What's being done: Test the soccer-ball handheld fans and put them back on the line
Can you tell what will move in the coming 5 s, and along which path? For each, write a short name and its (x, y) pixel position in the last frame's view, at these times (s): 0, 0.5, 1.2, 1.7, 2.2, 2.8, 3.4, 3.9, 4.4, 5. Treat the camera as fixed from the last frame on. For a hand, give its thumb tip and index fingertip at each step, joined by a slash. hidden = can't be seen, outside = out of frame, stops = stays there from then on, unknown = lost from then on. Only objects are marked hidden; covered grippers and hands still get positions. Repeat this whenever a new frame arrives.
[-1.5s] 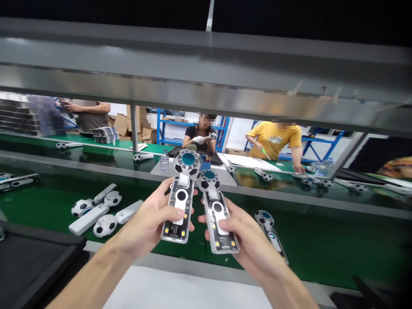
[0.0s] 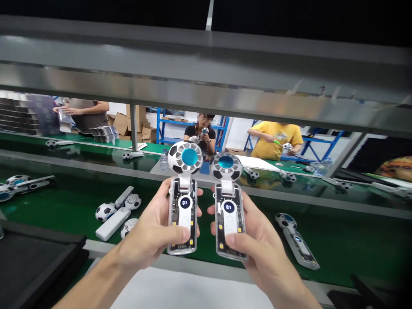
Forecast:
soccer-ball handheld fan: hidden hidden hidden (149, 209) (99, 194) (140, 206) (148, 215) stops
soccer-ball handheld fan: (229, 206) (228, 209) (229, 210) (277, 233) (305, 240) (219, 220) (302, 242) stops
soccer-ball handheld fan: (119, 217) (119, 217) (119, 217) (119, 217) (119, 217) (119, 217) (170, 225) (178, 227) hidden (176, 192)
soccer-ball handheld fan: (130, 228) (130, 228) (130, 228) (130, 228) (130, 228) (130, 228) (196, 235) (214, 205) (232, 199) (236, 205)
left hand: (195, 231)/(191, 188) (198, 228)/(195, 190) (199, 230)/(199, 194) (174, 193)/(167, 195) (134, 178)/(127, 182) (148, 202)/(142, 192) (173, 221)/(168, 221) (187, 243)/(182, 222) (186, 206)/(192, 208) (167, 189)/(182, 190)
right hand: (224, 229)/(222, 185) (223, 224)/(221, 186) (225, 226)/(221, 187) (250, 218)/(246, 212) (273, 224)/(277, 223) (217, 214)/(222, 201) (215, 234)/(196, 226) (226, 196)/(219, 200) (242, 200)/(234, 192) (244, 207)/(230, 190)

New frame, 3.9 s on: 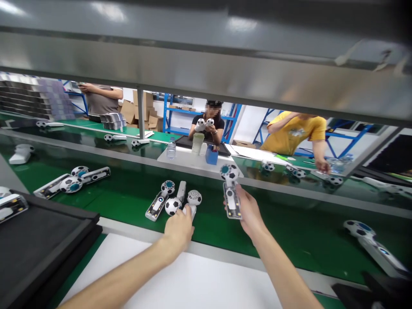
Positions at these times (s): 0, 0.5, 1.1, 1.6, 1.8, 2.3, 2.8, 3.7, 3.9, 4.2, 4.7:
soccer-ball handheld fan: (190, 210) hidden (200, 168) (209, 177) (213, 177) (215, 176) (216, 181) (110, 181) (98, 181) (150, 194) (132, 207)
soccer-ball handheld fan: (230, 191) (257, 184) hidden hidden hidden (264, 191) (259, 194) (323, 234) (335, 241) (209, 209) (276, 230)
left hand: (193, 228)/(188, 208) (196, 192)/(201, 194) (179, 174)/(194, 175) (208, 201)/(206, 175) (209, 202)/(203, 172) (211, 207)/(204, 174) (215, 217)/(207, 177) unknown
right hand: (236, 185)/(228, 189) (254, 190)/(246, 182) (260, 196)/(245, 178) (240, 208)/(237, 174) (241, 210)/(237, 174) (240, 211)/(239, 173) (244, 212)/(240, 174) unknown

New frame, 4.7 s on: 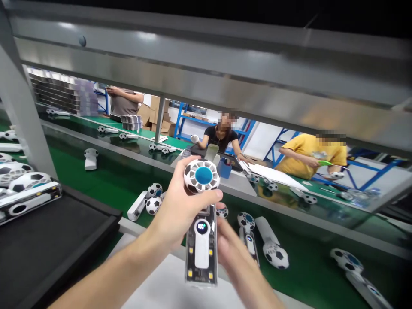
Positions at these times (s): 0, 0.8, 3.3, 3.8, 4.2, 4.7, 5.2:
soccer-ball handheld fan: (202, 221) (353, 228) hidden hidden hidden hidden hidden
soccer-ball handheld fan: (272, 243) (272, 243) (272, 243) outside (312, 189) (277, 189) (272, 213)
soccer-ball handheld fan: (156, 203) hidden (188, 185) (186, 189) (189, 190) (208, 181) (220, 198)
left hand: (223, 188)/(201, 160) (195, 166)/(196, 156) (200, 180)/(184, 167) (188, 200)/(181, 195) (195, 192)/(194, 189) (220, 190)/(218, 172) (246, 237)/(233, 193)

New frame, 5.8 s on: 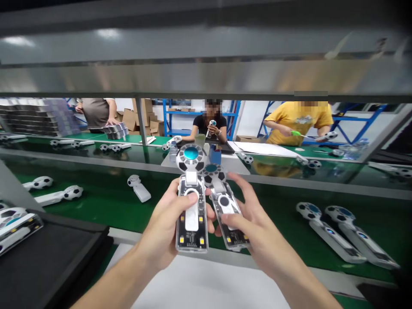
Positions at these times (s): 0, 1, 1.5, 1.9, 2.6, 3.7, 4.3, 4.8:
soccer-ball handheld fan: (225, 207) (206, 244) (204, 251) (201, 251) (233, 210) hidden hidden hidden
soccer-ball handheld fan: (192, 199) (186, 205) (182, 208) (184, 207) (175, 181) (199, 196) (189, 198) (198, 202)
left hand: (199, 191)/(201, 187) (204, 204)/(194, 198) (201, 195)/(191, 193) (201, 193)/(189, 189) (183, 178)/(184, 171) (212, 220)/(200, 178) (207, 231)/(192, 181) (224, 223)/(203, 186)
right hand: (220, 209)/(222, 179) (184, 249)/(179, 224) (179, 243)/(174, 234) (181, 242)/(177, 233) (233, 206)/(235, 177) (244, 220)/(243, 173) (255, 239)/(245, 172) (250, 226)/(242, 174)

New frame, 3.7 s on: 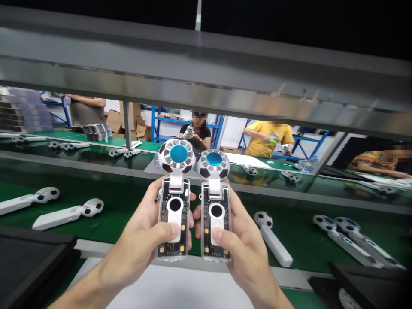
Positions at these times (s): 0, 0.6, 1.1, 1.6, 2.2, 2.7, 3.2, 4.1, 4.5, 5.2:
soccer-ball handheld fan: (215, 206) (203, 203) (206, 206) (219, 207) (269, 217) (293, 192) (251, 213) (279, 222) stops
soccer-ball handheld fan: (175, 200) (181, 205) (178, 205) (177, 204) (153, 202) (130, 192) (144, 200) (146, 198) (171, 205) (272, 233)
left hand: (184, 221)/(179, 183) (181, 233)/(171, 186) (194, 223)/(181, 190) (189, 222)/(184, 192) (173, 193)/(164, 192) (156, 186)/(151, 187) (165, 192)/(159, 195) (162, 196)/(157, 200) (179, 206)/(173, 195) unknown
right hand: (212, 220)/(217, 180) (219, 236)/(218, 179) (217, 226)/(216, 181) (216, 220)/(217, 182) (239, 219)/(233, 209) (254, 188)/(255, 186) (227, 203)/(231, 198) (153, 236)/(152, 229) (173, 219)/(172, 219) unknown

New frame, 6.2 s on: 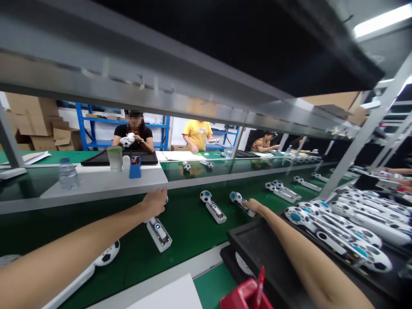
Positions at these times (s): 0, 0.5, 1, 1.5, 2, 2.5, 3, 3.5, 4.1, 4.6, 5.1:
soccer-ball handheld fan: (242, 203) hidden hidden (124, 226) (141, 217) (145, 218) (150, 219) (153, 217) (146, 225) (164, 233) (191, 213)
soccer-ball handheld fan: (161, 198) (148, 191) hidden hidden outside outside outside outside outside hidden outside
left hand: (170, 201)/(167, 195) (157, 182)/(157, 188) outside unknown
right hand: (239, 201)/(242, 203) (271, 189)/(268, 188) (233, 271)/(213, 220) unknown

